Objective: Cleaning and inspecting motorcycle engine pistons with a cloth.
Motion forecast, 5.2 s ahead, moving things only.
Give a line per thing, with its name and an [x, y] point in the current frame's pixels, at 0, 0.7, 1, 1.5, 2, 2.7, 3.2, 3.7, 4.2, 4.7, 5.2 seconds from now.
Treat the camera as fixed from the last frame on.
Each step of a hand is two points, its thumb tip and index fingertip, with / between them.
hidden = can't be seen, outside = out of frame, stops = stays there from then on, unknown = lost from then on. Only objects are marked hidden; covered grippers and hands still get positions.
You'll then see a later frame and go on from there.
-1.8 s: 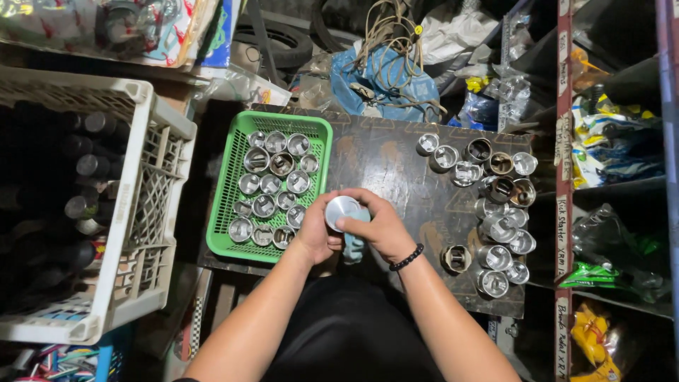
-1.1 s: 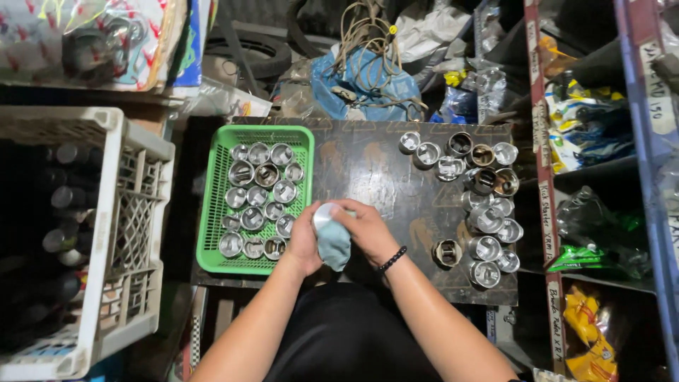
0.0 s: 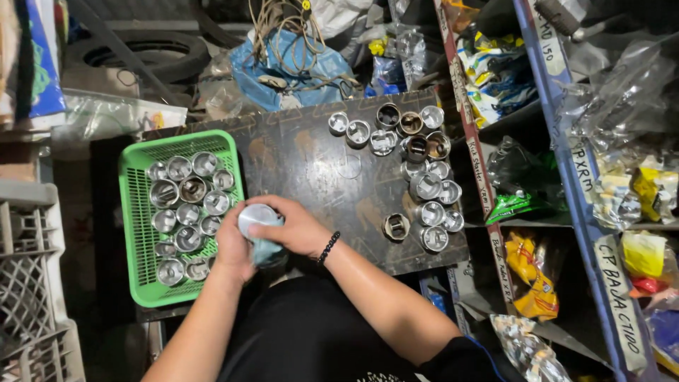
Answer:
shiny silver piston: [258, 221] [270, 203] [262, 208] [260, 203] [251, 207] [279, 214] [280, 212] [279, 214] [273, 216] [270, 215] [283, 215]
light blue cloth: [266, 248] [297, 206] [289, 215] [297, 215] [259, 211] [293, 218] [294, 215] [290, 211] [275, 210] [273, 210] [286, 211]
left hand: [240, 205]/[259, 208] [285, 216]/[265, 185] [288, 222]/[262, 178] [278, 222]/[258, 185] [279, 214]/[260, 191] [267, 235]/[284, 196] [297, 223]/[281, 192] [279, 220]/[279, 199] [267, 220]/[266, 198] [262, 218]/[263, 197] [290, 240]/[278, 196]
right hand: [252, 231]/[249, 207] [313, 170]/[295, 173] [296, 181]/[277, 180] [304, 171]/[302, 181] [278, 206]/[277, 198] [288, 210]/[292, 200] [289, 209]/[290, 199] [294, 217]/[287, 203] [280, 209]/[276, 199] [276, 223]/[272, 200] [277, 217]/[277, 205]

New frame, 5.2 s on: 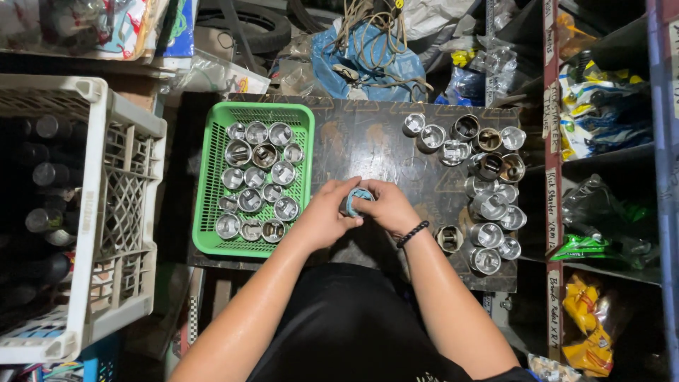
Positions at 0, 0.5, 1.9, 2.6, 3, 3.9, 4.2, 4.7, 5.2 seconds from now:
shiny silver piston: [356, 202] [354, 199] [364, 189] [355, 179] [351, 179] [352, 173] [334, 160] [354, 175] [351, 179]
light blue cloth: [360, 198] [358, 196] [367, 184] [357, 176] [354, 178] [380, 162] [369, 174] [385, 163] [367, 189]
left hand: [360, 227]/[357, 182] [358, 227]/[353, 185] [360, 214]/[364, 169] [362, 198]/[354, 162] [352, 198]/[343, 161] [367, 197]/[348, 157] [345, 172]/[330, 145] [370, 203]/[348, 154] [366, 208]/[347, 160]
right hand: [351, 202]/[351, 191] [349, 204]/[349, 183] [357, 193]/[356, 172] [358, 177]/[355, 175] [362, 182]/[358, 175] [372, 164]/[375, 151] [365, 172]/[368, 164] [378, 165]/[379, 154] [361, 194]/[350, 181]

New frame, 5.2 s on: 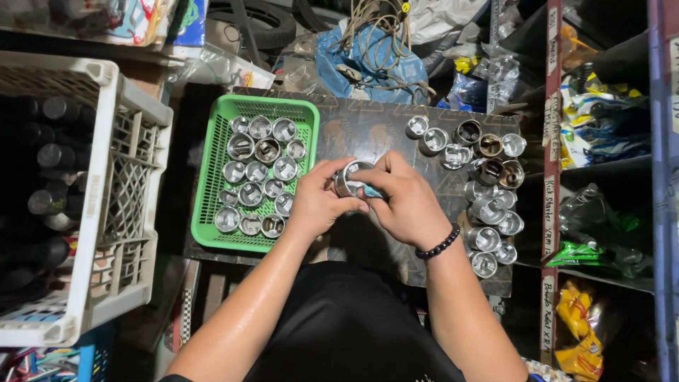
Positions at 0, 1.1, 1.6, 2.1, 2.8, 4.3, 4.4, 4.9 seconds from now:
shiny silver piston: [354, 179] [346, 181] [352, 171] [362, 183] [337, 199] [282, 200] [285, 201] [330, 206]
light blue cloth: [370, 190] [374, 185] [376, 176] hidden hidden [314, 193] [315, 194] [359, 204]
green plastic basket of pistons: [256, 173] [256, 173] [256, 173] [256, 173] [256, 173] [249, 176] [250, 177] [294, 186]
left hand: [368, 208]/[351, 160] [332, 167]/[340, 168] [336, 168]/[341, 154] [348, 180]/[351, 167] [324, 197]/[324, 184] [282, 201]/[274, 185] [284, 201]/[277, 185] [330, 205]/[324, 188]
right hand: [364, 195]/[354, 181] [357, 179]/[357, 184] [363, 175]/[365, 151] [389, 165]/[366, 159] [344, 190]/[343, 189] [301, 191]/[306, 196] [304, 192]/[307, 198] [350, 199]/[350, 206]

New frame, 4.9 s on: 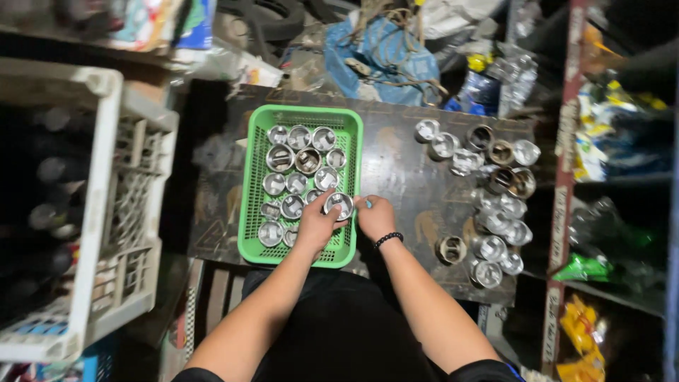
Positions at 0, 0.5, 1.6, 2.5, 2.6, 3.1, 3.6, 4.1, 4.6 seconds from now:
shiny silver piston: [338, 207] [388, 207] [374, 203] [380, 181] [376, 179] [372, 177] [369, 174] [401, 185] [401, 185]
light blue cloth: [368, 204] [412, 208] hidden [408, 211] [415, 214] [454, 233] [451, 237] [461, 232] [471, 227]
green plastic basket of pistons: [301, 186] [347, 190] [365, 188] stops
dark stained piston: [451, 249] [451, 249] [451, 249] [451, 249] [451, 249] [451, 249] [442, 231] [435, 234] [436, 222]
left hand: [338, 206]/[332, 188] [385, 207]/[381, 190] [372, 207]/[361, 191] [376, 190]/[368, 177] [369, 187]/[360, 173] [361, 188]/[353, 177] [361, 188]/[351, 177] [427, 211]/[416, 188] [459, 233]/[444, 203]
right hand: [359, 199]/[359, 206] [406, 203]/[401, 209] [377, 209]/[381, 206] [395, 201]/[394, 194] [403, 204]/[401, 197] [448, 223]/[449, 215] [444, 236]/[461, 229] [449, 236]/[454, 231] [464, 228]/[461, 223]

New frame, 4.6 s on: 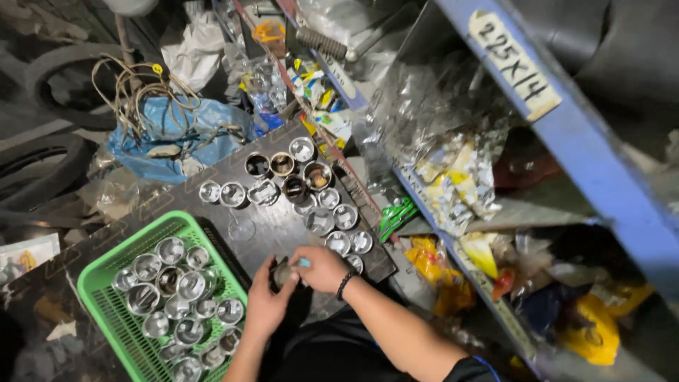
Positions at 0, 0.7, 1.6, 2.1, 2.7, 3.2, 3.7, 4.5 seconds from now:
light blue cloth: [303, 263] [294, 268] [249, 264] [227, 261] [262, 239] [258, 258] [248, 273] [251, 275]
dark stained piston: [283, 275] [282, 285] [249, 265] [236, 262] [252, 263] [264, 267] [258, 264] [263, 261]
left hand: [294, 279]/[271, 259] [266, 279]/[281, 264] [229, 260]/[252, 248] [211, 254]/[236, 249] [237, 261]/[240, 243] [251, 261]/[270, 254] [242, 254]/[267, 253] [247, 251]/[273, 252]
right hand: [298, 271]/[293, 267] [298, 277]/[289, 257] [252, 270]/[248, 255] [233, 264]/[232, 256] [259, 243]/[263, 223] [257, 264]/[254, 249] [254, 277]/[248, 265] [254, 279]/[249, 272]

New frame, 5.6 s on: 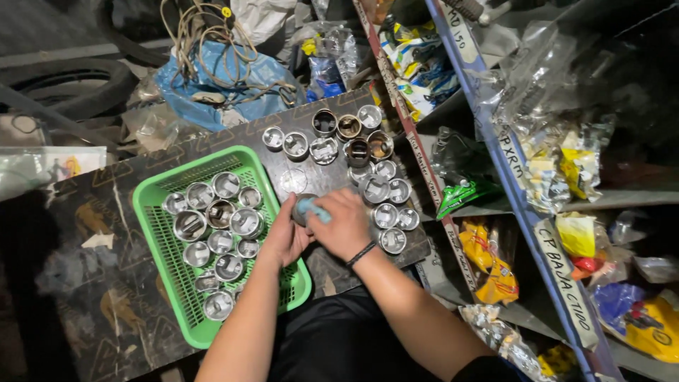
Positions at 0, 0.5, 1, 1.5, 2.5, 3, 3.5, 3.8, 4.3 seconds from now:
light blue cloth: [313, 210] [307, 215] [313, 219] [324, 217] [315, 216] [312, 220] [320, 203] [325, 212] [304, 222]
right hand: [311, 214]/[314, 206] [304, 218]/[306, 211] [310, 223]/[312, 215] [322, 220]/[326, 213] [313, 217]/[316, 212] [309, 222]/[312, 218] [319, 203]/[323, 199] [326, 214]/[329, 211] [302, 226]/[306, 221]

